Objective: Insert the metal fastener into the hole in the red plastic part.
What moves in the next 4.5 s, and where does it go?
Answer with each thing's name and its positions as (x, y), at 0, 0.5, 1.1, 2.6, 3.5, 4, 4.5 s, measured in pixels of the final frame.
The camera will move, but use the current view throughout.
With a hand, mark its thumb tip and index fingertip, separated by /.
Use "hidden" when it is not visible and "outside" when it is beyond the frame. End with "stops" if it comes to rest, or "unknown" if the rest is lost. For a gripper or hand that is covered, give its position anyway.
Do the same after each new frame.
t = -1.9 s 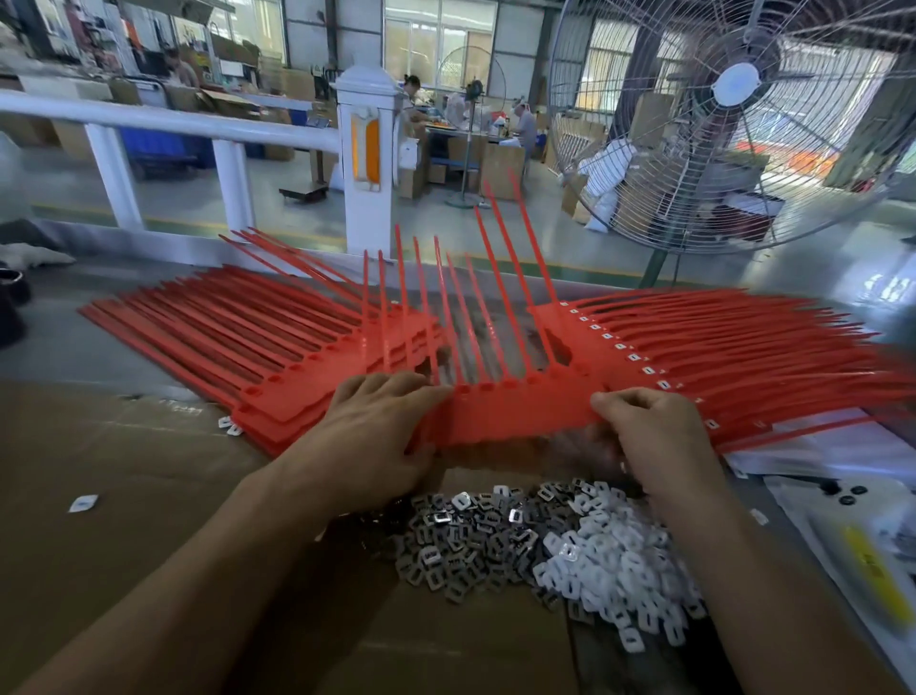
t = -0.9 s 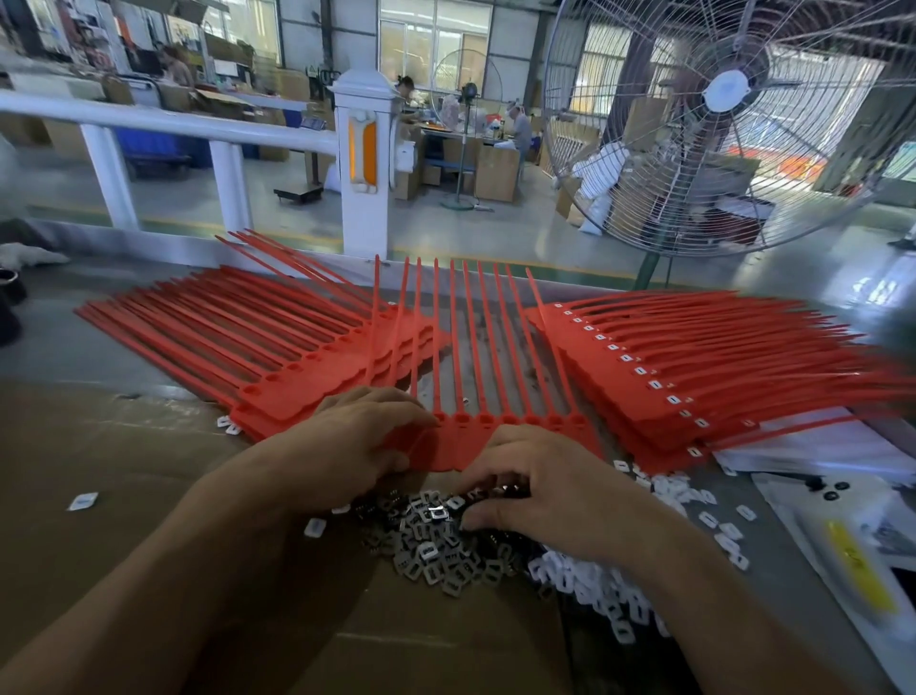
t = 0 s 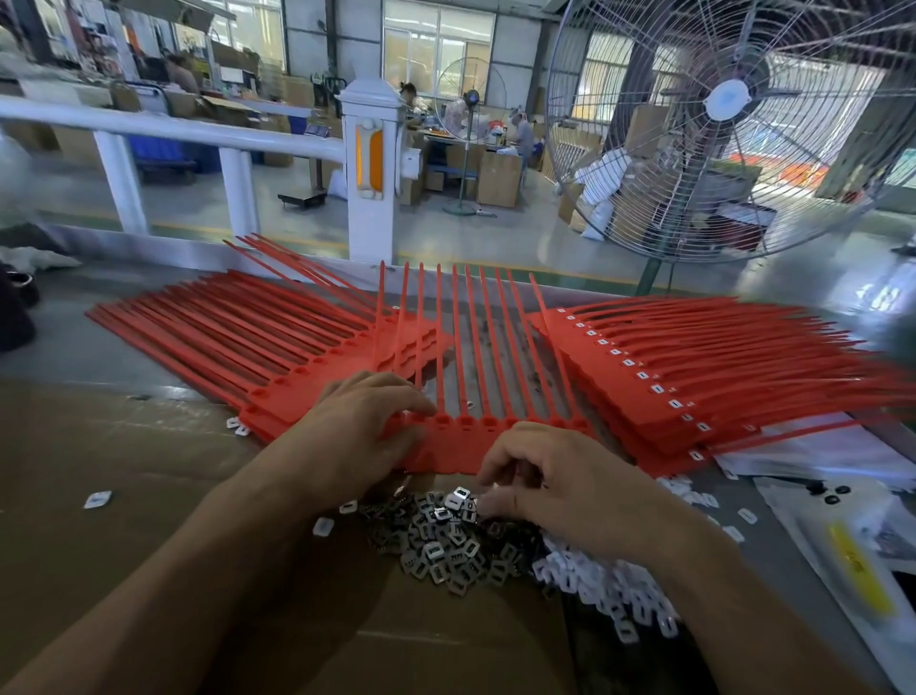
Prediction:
red plastic seal strip: (488, 418) (488, 416) (482, 414) (467, 415) stops
small metal fastener: (479, 496) (467, 456) (453, 412) hidden hidden hidden hidden
left hand: (426, 424)/(442, 403) (429, 428)/(444, 406) (454, 422)/(455, 403) (357, 394)/(374, 391) (387, 390)/(418, 389) (459, 425)/(463, 417) (475, 430)/(471, 411)
right hand: (475, 501)/(486, 489) (491, 453)/(496, 466) (460, 415)/(455, 417) (466, 441)/(466, 443) (470, 464)/(474, 469) (476, 422)/(468, 408) (473, 420)/(473, 401)

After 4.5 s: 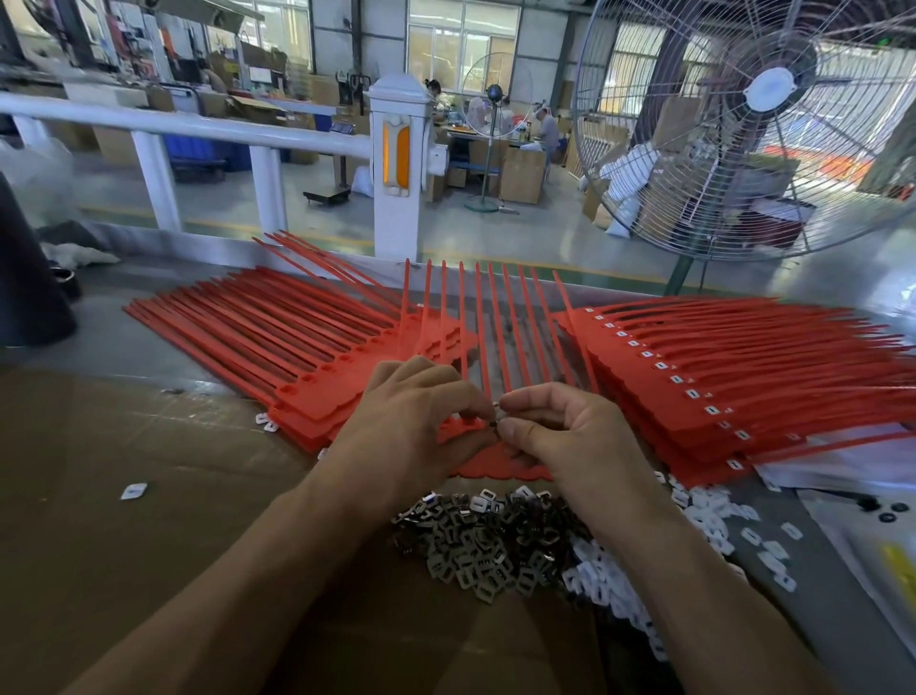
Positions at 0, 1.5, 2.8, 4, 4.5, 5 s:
small metal fastener: hidden (489, 500) (497, 418) (498, 413) (435, 407) (445, 417)
left hand: (502, 435)/(498, 414) (417, 410)/(424, 397) (507, 433)/(501, 417) (499, 426)/(494, 409) (441, 401)/(439, 397) (450, 409)/(446, 401)
right hand: (500, 423)/(500, 404) (480, 524)/(483, 493) (500, 418)/(496, 409) (506, 399)/(491, 424) (516, 404)/(508, 424) (509, 414)/(506, 434)

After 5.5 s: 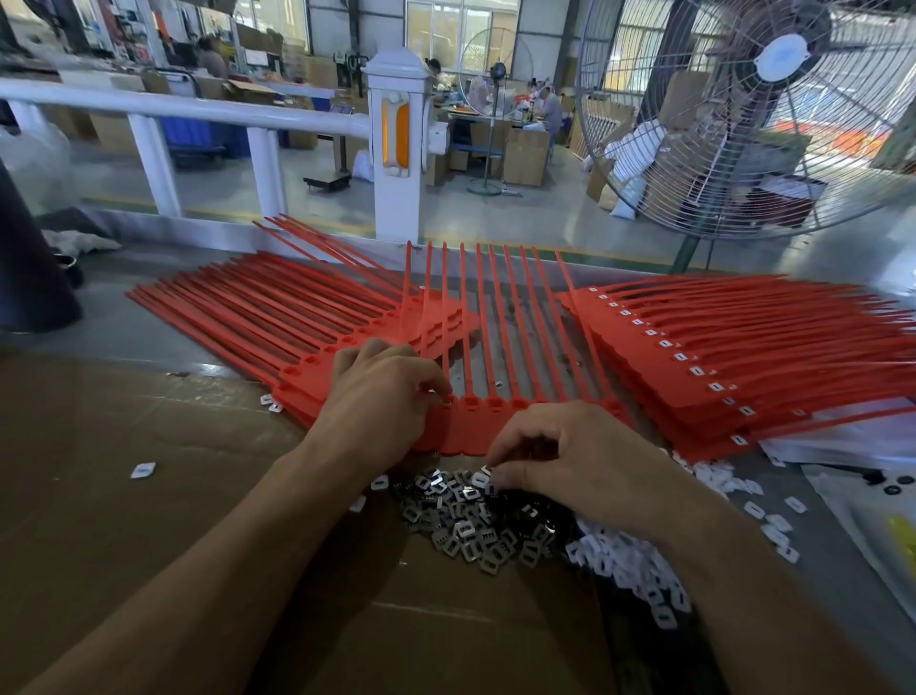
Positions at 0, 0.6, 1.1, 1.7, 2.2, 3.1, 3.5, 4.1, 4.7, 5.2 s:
small metal fastener: (487, 469) (497, 429) (505, 396) (517, 400) (513, 396) (497, 390) (498, 389) (492, 399) (486, 411) (486, 411)
small metal fastener: hidden hidden hidden hidden hidden hidden hidden hidden (492, 474) (505, 435)
left hand: (436, 384)/(453, 382) (457, 384)/(473, 380) (508, 407)/(505, 388) (464, 384)/(466, 379) (475, 391)/(474, 385) (463, 396)/(473, 379) (459, 396)/(473, 379) (461, 396)/(472, 380) (454, 400)/(467, 386) (449, 404)/(463, 389)
right hand: (485, 475)/(488, 464) (484, 441)/(487, 450) (508, 383)/(497, 403) (520, 381)/(519, 405) (514, 384)/(517, 399) (494, 390)/(495, 399) (497, 387)/(498, 395) (499, 397)/(486, 397) (486, 494)/(487, 470) (497, 440)/(504, 444)

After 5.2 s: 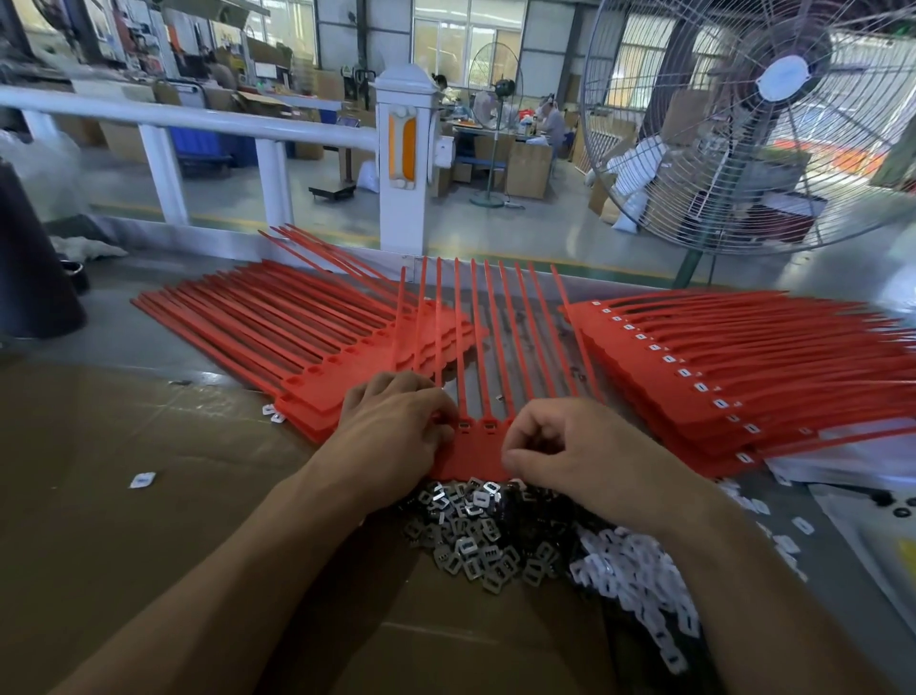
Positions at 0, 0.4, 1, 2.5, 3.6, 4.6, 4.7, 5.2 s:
small metal fastener: (508, 450) (517, 423) (514, 425) (514, 423) hidden (514, 425) stops
right hand: (501, 455)/(507, 459) (520, 420)/(511, 412) (521, 401)/(515, 404) (525, 413)/(512, 414) (499, 470)/(501, 464) (542, 421)/(535, 412) (540, 422)/(530, 412) (555, 422)/(538, 404)

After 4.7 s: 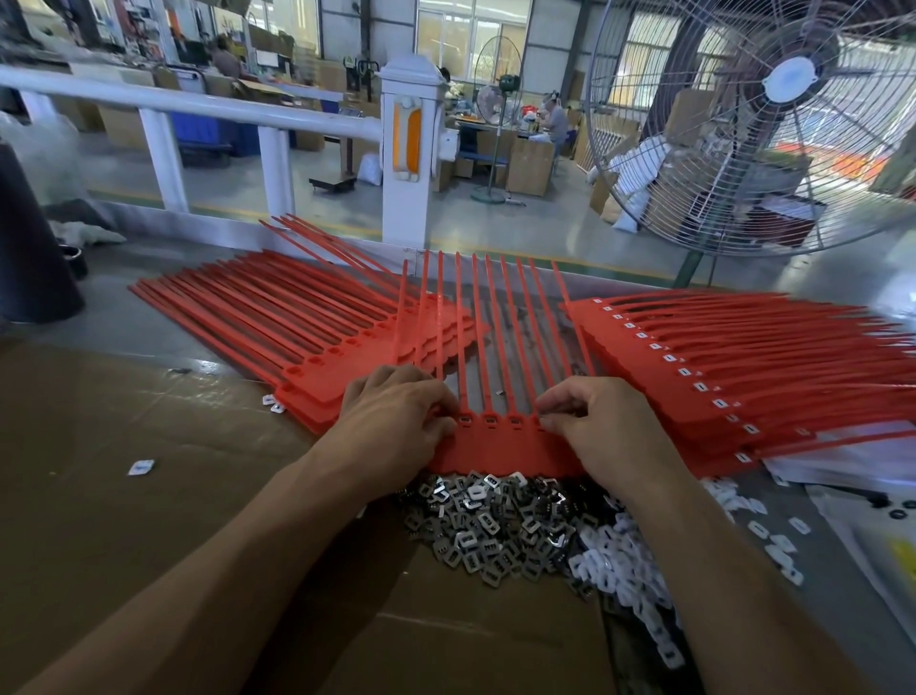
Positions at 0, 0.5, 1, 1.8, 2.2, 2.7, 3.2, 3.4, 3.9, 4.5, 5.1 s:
small metal fastener: hidden hidden (511, 477) (508, 470) (507, 467) hidden hidden hidden hidden (546, 416) (561, 421)
right hand: (540, 417)/(531, 407) (554, 418)/(539, 400) (507, 487)/(506, 473) (504, 478)/(510, 467) (512, 469)/(510, 466) (512, 466)/(508, 461) (515, 463)/(496, 452) (512, 460)/(493, 445) (507, 458)/(494, 448) (548, 414)/(545, 411) (562, 423)/(555, 418)

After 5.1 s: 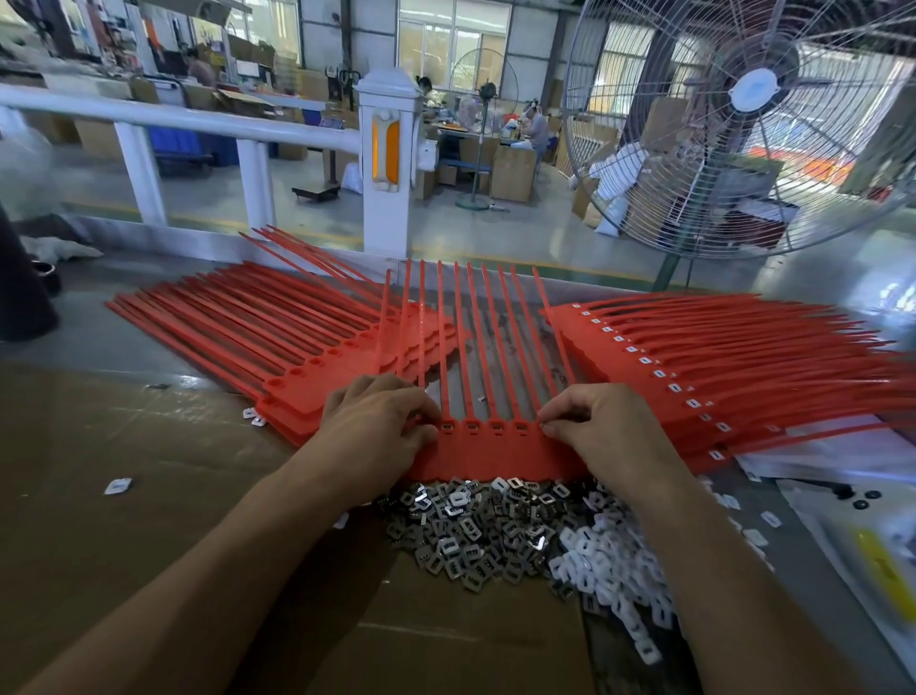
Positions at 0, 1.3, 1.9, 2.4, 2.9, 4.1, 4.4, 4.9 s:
small metal fastener: hidden hidden hidden (475, 485) (475, 467) hidden hidden (562, 399)
right hand: (543, 426)/(535, 422) (481, 485)/(479, 471) (477, 485)/(482, 478) (472, 493)/(479, 476) (479, 469)/(467, 465) (443, 468)/(441, 464) (470, 432)/(472, 440) (566, 404)/(560, 397)

